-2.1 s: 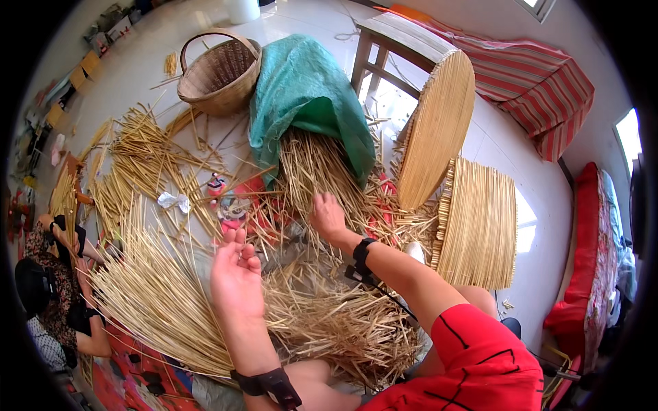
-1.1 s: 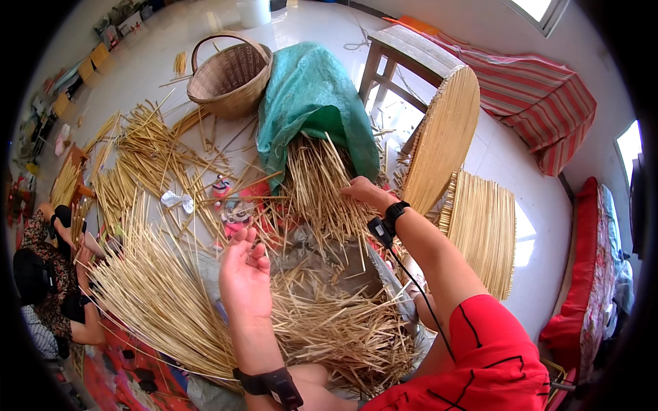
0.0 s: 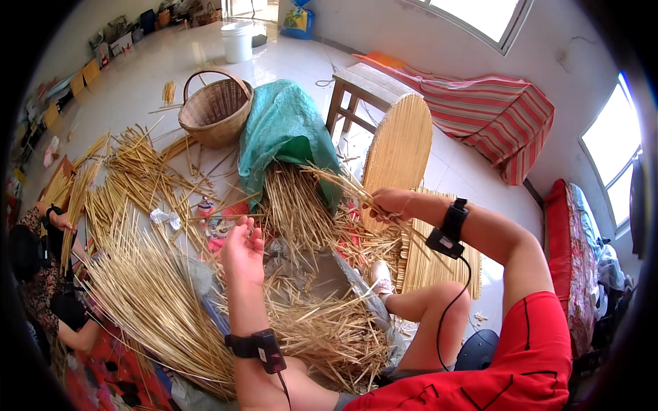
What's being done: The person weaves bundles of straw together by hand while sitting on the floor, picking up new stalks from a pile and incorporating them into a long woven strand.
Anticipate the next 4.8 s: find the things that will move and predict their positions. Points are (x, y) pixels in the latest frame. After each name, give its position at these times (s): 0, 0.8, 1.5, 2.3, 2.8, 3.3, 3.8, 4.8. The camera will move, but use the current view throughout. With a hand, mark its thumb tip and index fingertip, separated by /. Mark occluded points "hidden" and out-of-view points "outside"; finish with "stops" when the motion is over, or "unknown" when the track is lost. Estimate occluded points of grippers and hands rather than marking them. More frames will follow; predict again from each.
bunch of straw stalks: (362, 195) (281, 221) (245, 224) (223, 227) (269, 222) (223, 224) (280, 218) (223, 219)
left hand: (241, 225)/(243, 218) (294, 226)/(304, 219) (260, 226)/(276, 229) (231, 224)/(247, 220) (289, 233)/(307, 229) (246, 228)/(263, 226) (293, 232)/(308, 228) (253, 224)/(256, 227)
right hand: (370, 204)/(365, 212) (314, 263)/(302, 269) (294, 290)/(297, 278) (322, 289)/(327, 283) (298, 258)/(298, 262) (336, 278)/(337, 276) (304, 255)/(301, 257) (303, 276)/(302, 275)

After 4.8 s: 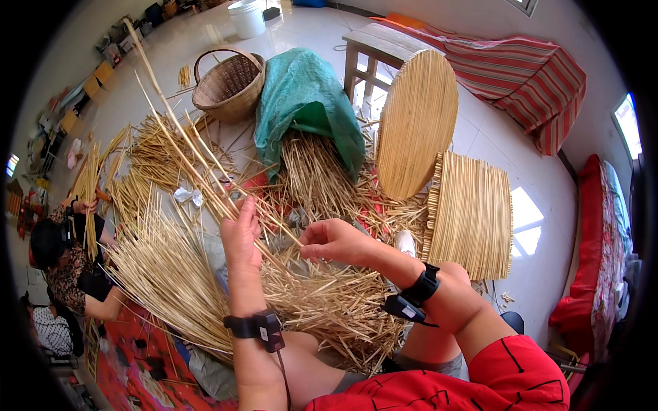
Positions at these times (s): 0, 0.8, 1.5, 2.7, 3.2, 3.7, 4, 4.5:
bunch of straw stalks: (218, 195) (225, 184) (225, 183) (219, 185) (211, 187) (270, 186) (282, 186) (272, 185)
single straw stalk: (231, 183) (241, 181) (250, 175) (247, 176) (242, 178) (294, 171) (316, 172) (312, 171)
left hand: (249, 198)/(253, 200) (267, 196)/(265, 199) (267, 195)/(269, 196) (261, 195)/(266, 190) (254, 196)/(264, 188) (300, 214)/(308, 215) (316, 218)/(316, 219) (309, 216)/(310, 217)
right hand: (301, 251)/(302, 249) (298, 240)/(300, 246) (296, 238)/(297, 249) (300, 247)/(298, 250) (316, 257)/(317, 255) (308, 202)/(306, 203) (318, 192)/(314, 195) (318, 199)/(313, 202)

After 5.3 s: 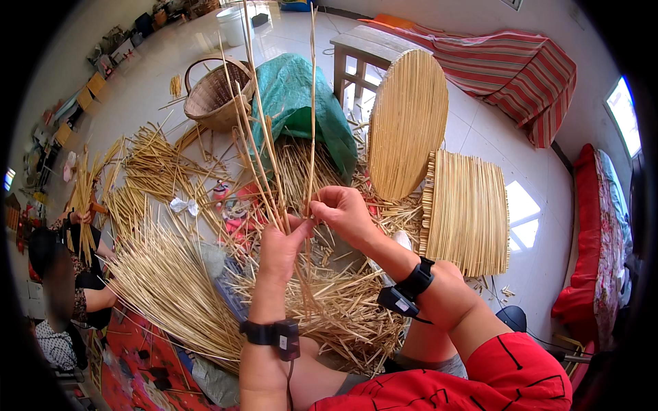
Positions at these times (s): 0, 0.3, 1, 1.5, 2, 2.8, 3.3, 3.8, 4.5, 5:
bunch of straw stalks: (271, 190) (273, 190) (276, 189) (269, 188) (268, 187) (272, 187) (257, 185) (283, 184) (224, 186) (248, 186)
single straw stalk: (311, 170) (310, 170) (313, 168) (313, 167) (303, 167) (296, 170) (289, 172) (308, 169) (266, 179) (270, 184)
left hand: (310, 220)/(305, 225) (312, 222)/(307, 227) (315, 222)/(306, 229) (315, 220)/(312, 227) (308, 215)/(308, 221) (310, 218)/(319, 218) (297, 218)/(305, 219) (317, 224)/(320, 226) (271, 204)/(274, 199) (294, 207)/(296, 205)
right hand: (314, 205)/(312, 210) (315, 209)/(313, 211) (316, 207)/(313, 209) (315, 202)/(313, 210) (309, 207)/(309, 206) (311, 206)/(314, 208) (342, 247)/(341, 244) (317, 186)/(314, 193) (309, 253)/(310, 249) (303, 217)/(304, 222)

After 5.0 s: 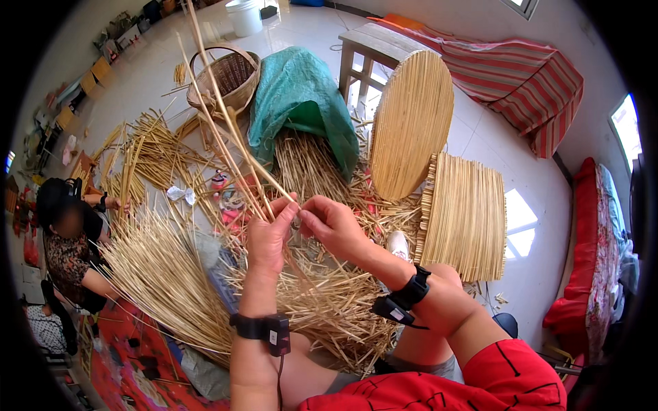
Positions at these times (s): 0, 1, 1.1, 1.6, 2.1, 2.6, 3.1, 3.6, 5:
bunch of straw stalks: (247, 180) (249, 184) (250, 184) (252, 183) (251, 182) (257, 180) (250, 179) (296, 185) (230, 180)
single straw stalk: (269, 179) (275, 189) (275, 189) (277, 189) (277, 190) (284, 188) (301, 191) (344, 169) (326, 221)
left hand: (293, 204)/(295, 201) (289, 212)/(290, 210) (289, 213)/(290, 210) (287, 210)/(288, 209) (289, 211)/(290, 209) (289, 212)/(289, 210) (290, 212)/(289, 212) (316, 231)/(313, 232) (278, 204)/(280, 204)
right hand: (302, 214)/(303, 220) (300, 222)/(307, 221) (299, 222)/(304, 221) (299, 216)/(297, 223) (298, 217)/(296, 225) (296, 219)/(296, 224) (308, 202)/(303, 208) (341, 174)/(326, 179) (300, 214)/(302, 209)

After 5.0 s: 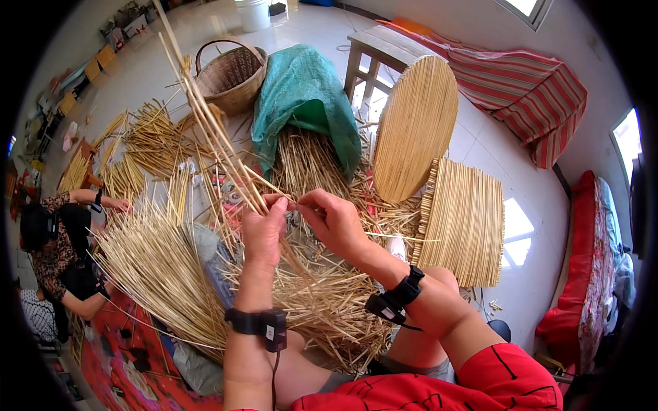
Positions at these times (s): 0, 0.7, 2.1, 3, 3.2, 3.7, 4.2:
bunch of straw stalks: (234, 173) (229, 174) (262, 170) (229, 170) (230, 170) (262, 173) (250, 172)
left hand: (282, 199)/(284, 199) (279, 197)/(278, 197) (292, 203)/(297, 203) (283, 197)/(285, 195) (283, 197)/(285, 195) (299, 207)/(296, 209) (296, 203)/(293, 203)

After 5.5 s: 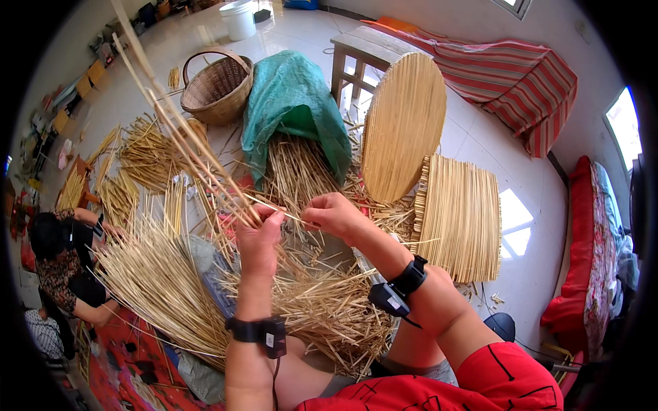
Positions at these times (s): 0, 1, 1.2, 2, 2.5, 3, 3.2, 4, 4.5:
bunch of straw stalks: (220, 185) (223, 186) (230, 187) (246, 189) (265, 186) (303, 183) (246, 182) (276, 172) (271, 175)
single straw stalk: (329, 230) (322, 226) (321, 226) (334, 191) (352, 176) (331, 161) hidden hidden hidden
left hand: (279, 214)/(279, 213) (273, 205)/(273, 209) (275, 205)/(275, 210) (285, 212)/(284, 216) (304, 223)/(298, 212) (331, 218)/(333, 209) (272, 198)/(288, 198) (302, 213)/(306, 216) (299, 210)/(302, 214)
right hand: (304, 217)/(306, 224) (291, 212)/(292, 215) (293, 209)/(295, 212) (323, 165)/(322, 164) (347, 153)/(344, 142) (340, 171)/(335, 158) (388, 154)/(384, 139) (151, 288)/(150, 282) (166, 294)/(163, 275)

